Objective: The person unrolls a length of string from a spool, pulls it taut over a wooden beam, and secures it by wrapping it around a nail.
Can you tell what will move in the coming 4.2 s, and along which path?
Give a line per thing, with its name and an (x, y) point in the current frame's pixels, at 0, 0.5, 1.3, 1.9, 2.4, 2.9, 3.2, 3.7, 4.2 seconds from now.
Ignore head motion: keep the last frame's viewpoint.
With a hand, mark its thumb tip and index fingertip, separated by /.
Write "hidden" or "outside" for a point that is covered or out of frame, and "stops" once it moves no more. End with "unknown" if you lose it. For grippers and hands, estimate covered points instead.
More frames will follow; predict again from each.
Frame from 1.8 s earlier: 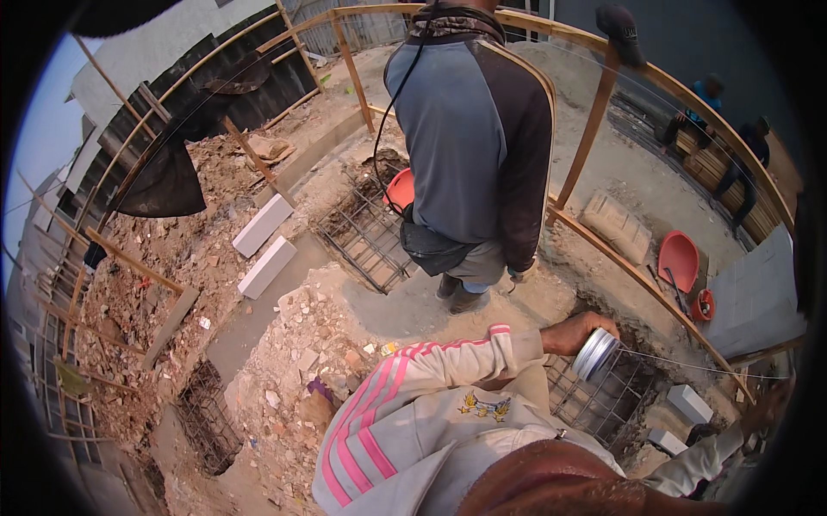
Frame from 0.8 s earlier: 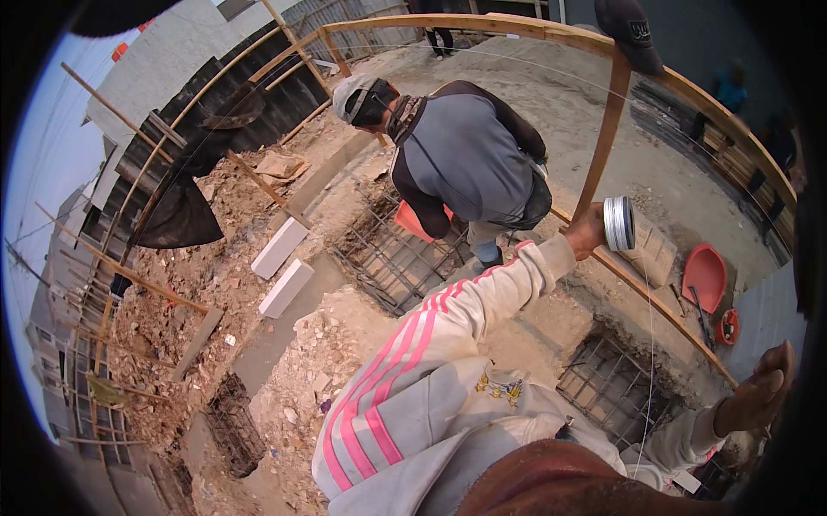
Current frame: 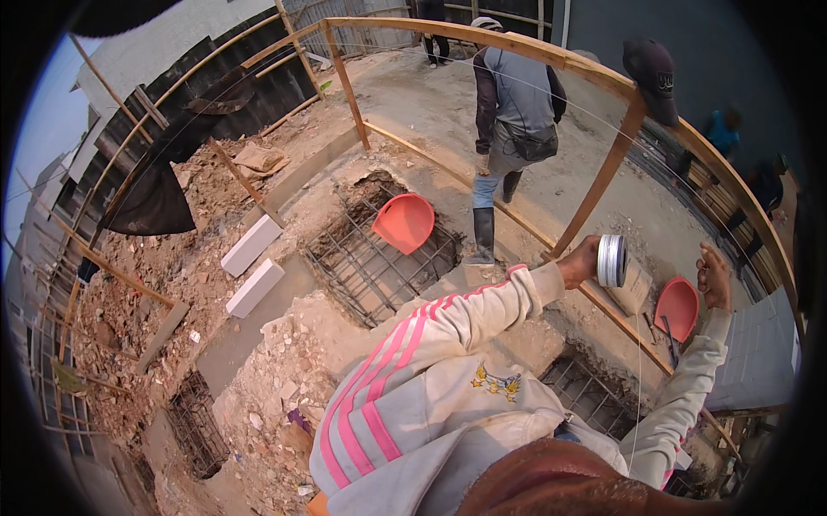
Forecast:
spool of white string: (611, 261) (603, 221) (715, 289) (739, 308) (711, 292) (682, 261) (704, 268) (722, 284) (704, 278)
length of white string: (640, 374) (629, 354) (685, 346) (721, 339) (706, 325) (692, 290) (693, 301) (706, 308) (713, 299)
left hand: (616, 253)/(622, 256) (602, 247)/(609, 246) (695, 278)/(697, 281) (727, 296)/(727, 302) (699, 292)/(701, 297) (672, 262)/(674, 265) (672, 273)/(676, 276) (682, 271)/(686, 275) (692, 261)/(694, 264)
right hand: (710, 249)/(708, 241) (746, 235)/(746, 223) (645, 424)/(697, 406) (710, 371)/(716, 367) (720, 355)/(720, 355) (705, 325)/(704, 326) (710, 323)/(711, 321) (723, 324)/(723, 325) (731, 329)/(728, 334)

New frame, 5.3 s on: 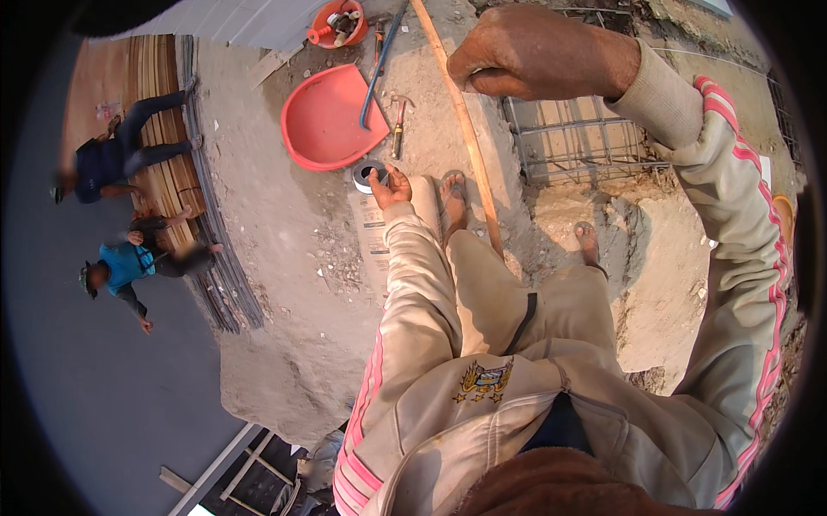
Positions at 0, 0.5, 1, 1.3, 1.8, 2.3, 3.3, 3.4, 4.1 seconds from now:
spool of white string: (370, 175) (313, 185) (327, 180) (327, 180) (327, 180) hidden hidden hidden hidden
length of white string: (420, 126) (420, 149) (408, 143) (382, 115) (232, 9) hidden hidden hidden hidden
left hand: (371, 169)/(381, 168) (351, 181)/(355, 181) (323, 194)/(323, 193) (328, 201)/(323, 199) (214, 29)/outside unknown
right hand: (477, 74)/(487, 74) (484, 114)/(487, 110) (466, 117)/(468, 113) (417, 93)/(409, 92) (278, 18)/(284, 14) unknown

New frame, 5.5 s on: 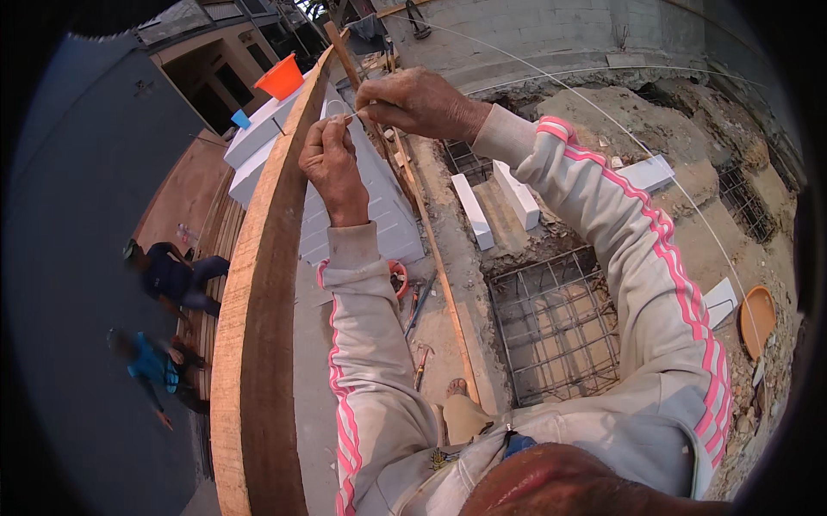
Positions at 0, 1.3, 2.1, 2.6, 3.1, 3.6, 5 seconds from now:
length of white string: (353, 115) (359, 111) (357, 107) (348, 99) (343, 91) (362, 94) (334, 92)
left hand: (337, 123)/(348, 122) (354, 115)/(362, 117) (340, 110)/(354, 110) (333, 102)/(338, 104) (334, 94)/(342, 99) (336, 101)/(332, 107) (366, 172)/(363, 174)
right hand: (366, 118)/(364, 106) (354, 108)/(360, 104) (357, 104)/(358, 98) (362, 96)/(361, 87) (349, 113)/(352, 108) (386, 92)/(388, 103) (330, 73)/(338, 71)

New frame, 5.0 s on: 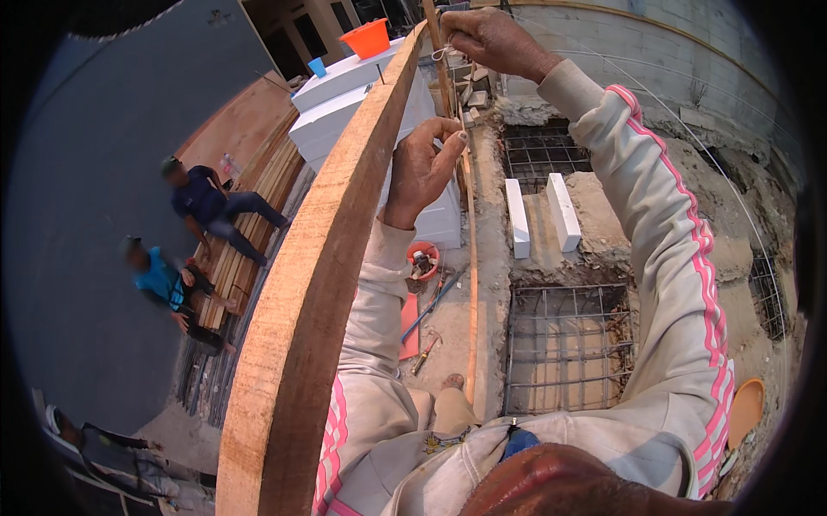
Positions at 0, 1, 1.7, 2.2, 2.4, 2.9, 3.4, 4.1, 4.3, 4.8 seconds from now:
length of white string: (445, 57) (421, 43) (411, 53) (387, 57) (383, 62) (379, 61) (388, 70) (392, 77) (398, 74) (400, 73)
left hand: (455, 139)/(449, 140) (419, 54)/(419, 63) (394, 56)/(397, 68) (378, 63)/(375, 80) (373, 62)/(367, 79) (366, 62)/(363, 77) (373, 67)/(369, 79) (354, 95)/(363, 100) (390, 118)/(403, 114) (406, 137)/(414, 137)
right hand: (445, 39)/(452, 40) (429, 28)/(433, 29) (423, 48)/(427, 45) (402, 57)/(404, 57) (397, 59)/(392, 52) (392, 57)/(387, 52) (399, 64)/(404, 65) (408, 71)/(409, 72) (412, 66)/(414, 68) (417, 65)/(420, 69)

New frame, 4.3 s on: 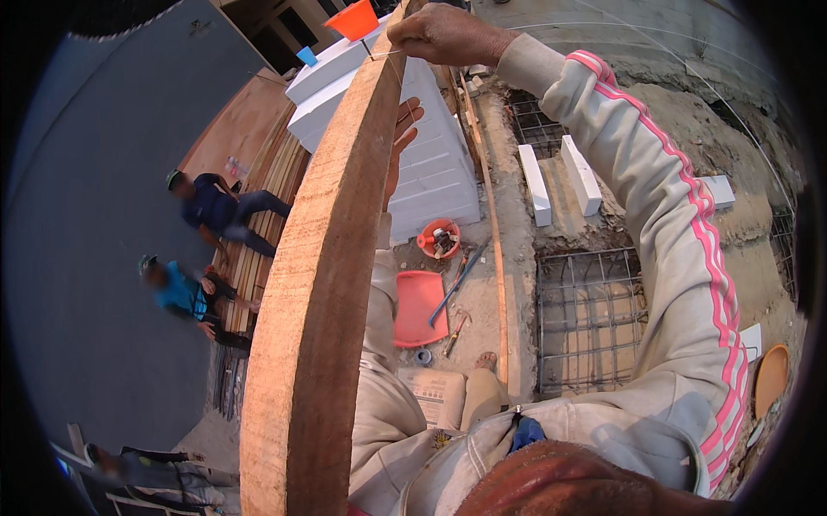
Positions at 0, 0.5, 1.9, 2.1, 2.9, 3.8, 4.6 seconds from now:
left hand: (382, 104)/(396, 97) (403, 123)/(413, 122) (348, 120)/(350, 106) (365, 59)/(376, 48) (369, 53)/(378, 51) (361, 63)/(369, 61) (346, 61)/(355, 56)
right hand: (398, 43)/(401, 45) (403, 41)/(408, 45) (396, 20)/(406, 26) (391, 27)/(391, 30) (400, 30)/(398, 30) (404, 39)/(405, 40) (413, 41)/(413, 43)

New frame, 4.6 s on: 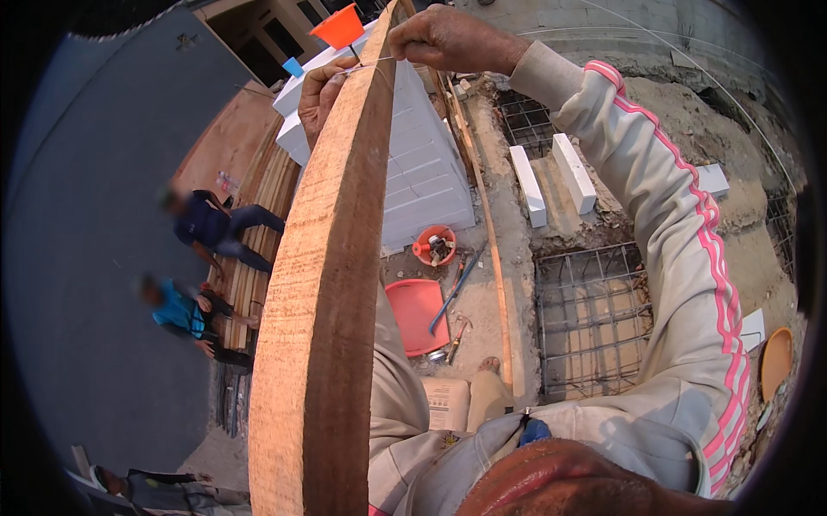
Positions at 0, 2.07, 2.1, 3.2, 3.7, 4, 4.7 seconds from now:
length of white string: (371, 63) (367, 77) (367, 78) (392, 57) (402, 55) (403, 53) (406, 62)
left hand: (331, 76)/(340, 70) (336, 86)/(338, 79) (337, 85)/(338, 79) (329, 77)/(340, 71) (342, 73)/(352, 72) (344, 71)/(353, 66) (350, 70)/(359, 64)
right hand: (398, 52)/(399, 54) (383, 62)/(366, 62) (383, 61)/(367, 62) (436, 31)/(425, 30) (449, 33)/(454, 33) (446, 34)/(449, 32) (446, 30)/(456, 33)

